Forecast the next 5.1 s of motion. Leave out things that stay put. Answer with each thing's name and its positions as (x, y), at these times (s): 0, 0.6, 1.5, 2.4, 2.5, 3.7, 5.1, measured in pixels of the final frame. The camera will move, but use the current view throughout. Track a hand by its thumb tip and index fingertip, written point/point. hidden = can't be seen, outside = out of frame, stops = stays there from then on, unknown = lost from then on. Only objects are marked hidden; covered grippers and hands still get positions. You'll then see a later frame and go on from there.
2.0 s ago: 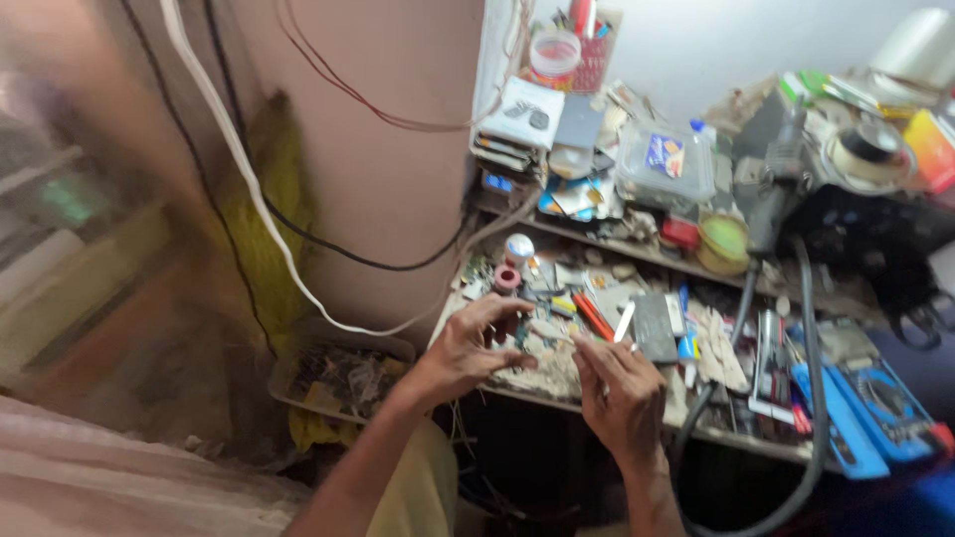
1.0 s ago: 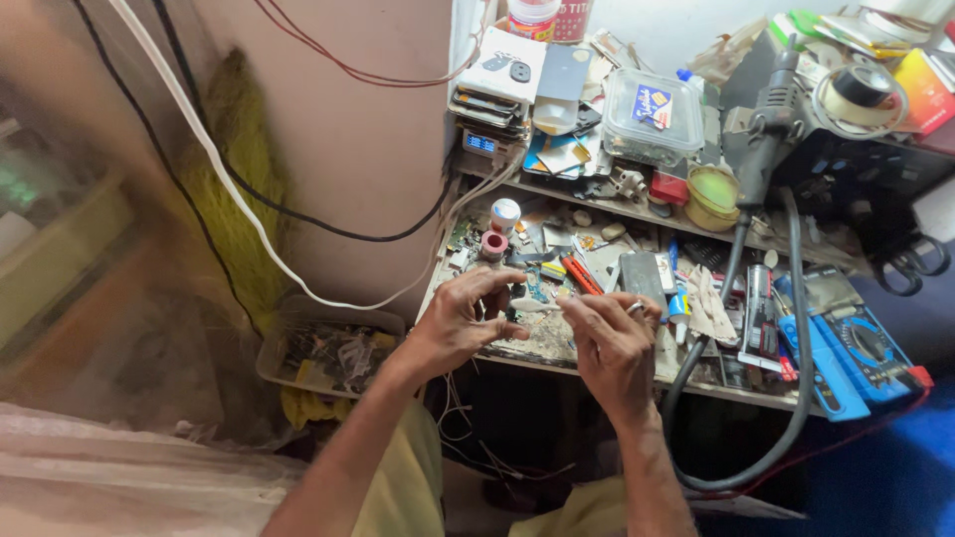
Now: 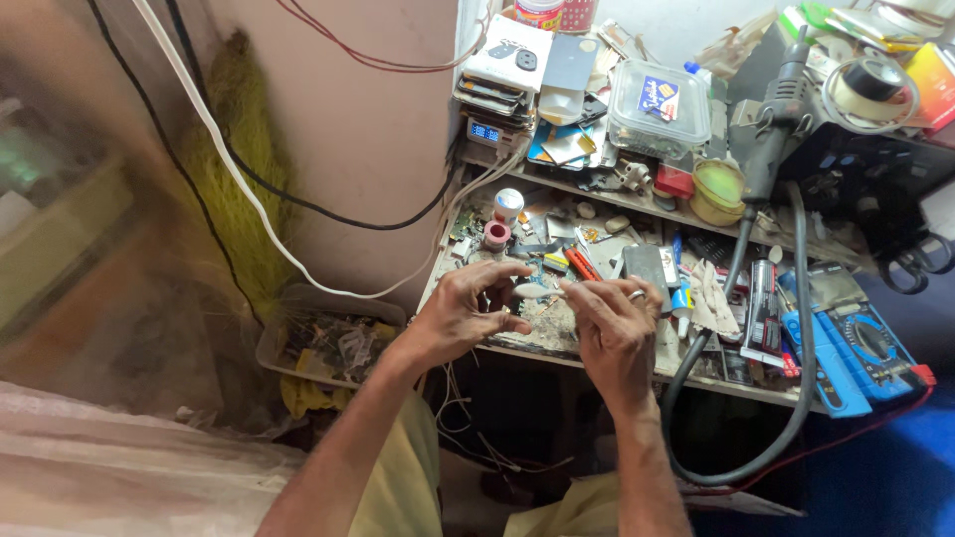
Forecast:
white and blue toothbrush: (575, 292) (575, 293) (618, 287) (602, 287) (603, 285) (583, 296) (568, 299)
small teal circuit board: (516, 300) (517, 302) (502, 291) (476, 290) (474, 284) (530, 299) (527, 296)
left hand: (531, 332)/(531, 270) (530, 334)/(529, 273) (512, 302)/(515, 254) (484, 310)/(463, 291) (475, 302)/(459, 286) (518, 297)/(544, 262) (525, 306)/(525, 270)
right hand: (570, 301)/(564, 282) (570, 301)/(563, 281) (605, 288)/(606, 271) (598, 291)/(599, 275) (599, 290)/(599, 273) (584, 305)/(577, 287) (565, 312)/(558, 290)

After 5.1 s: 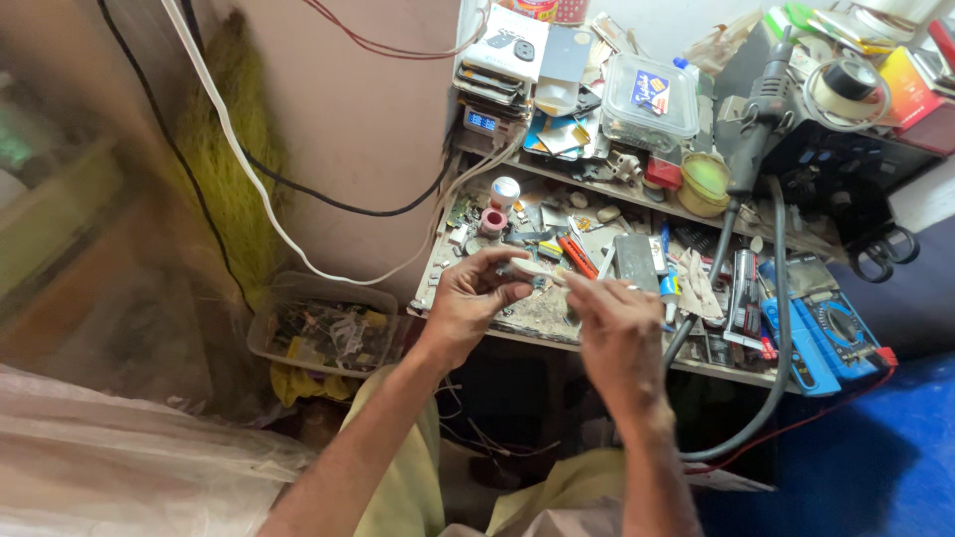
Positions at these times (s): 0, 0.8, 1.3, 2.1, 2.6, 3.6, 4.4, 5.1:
white and blue toothbrush: (571, 282) (566, 277) (582, 284) (596, 281) (595, 279) (564, 276) (560, 280) (599, 279)
right hand: (568, 294)/(562, 273) (567, 289)/(561, 271) (581, 291)/(575, 271) (595, 290)/(588, 272) (598, 284)/(588, 266) (569, 286)/(560, 272) (558, 290)/(552, 275) (597, 282)/(590, 269)

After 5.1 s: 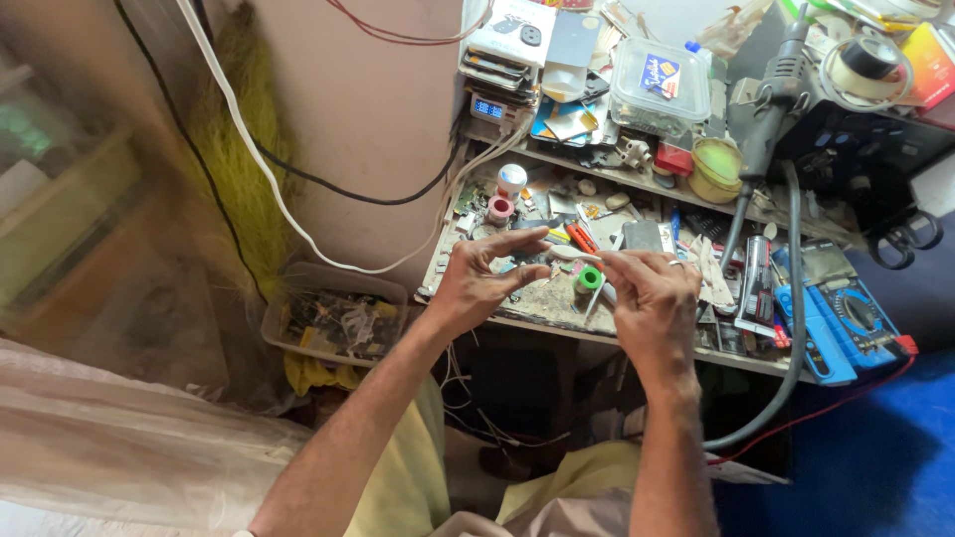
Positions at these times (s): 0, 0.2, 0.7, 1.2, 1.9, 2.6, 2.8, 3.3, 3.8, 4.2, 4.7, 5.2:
white and blue toothbrush: (609, 264) (582, 262) (569, 259) (584, 254) (588, 254) (600, 253) (586, 254) (597, 254) stops
right hand: (607, 266)/(600, 254) (584, 272)/(573, 255) (568, 268)/(562, 253) (584, 263)/(576, 248) (583, 260)/(576, 247) (598, 261)/(587, 237) (583, 264)/(576, 246) stops

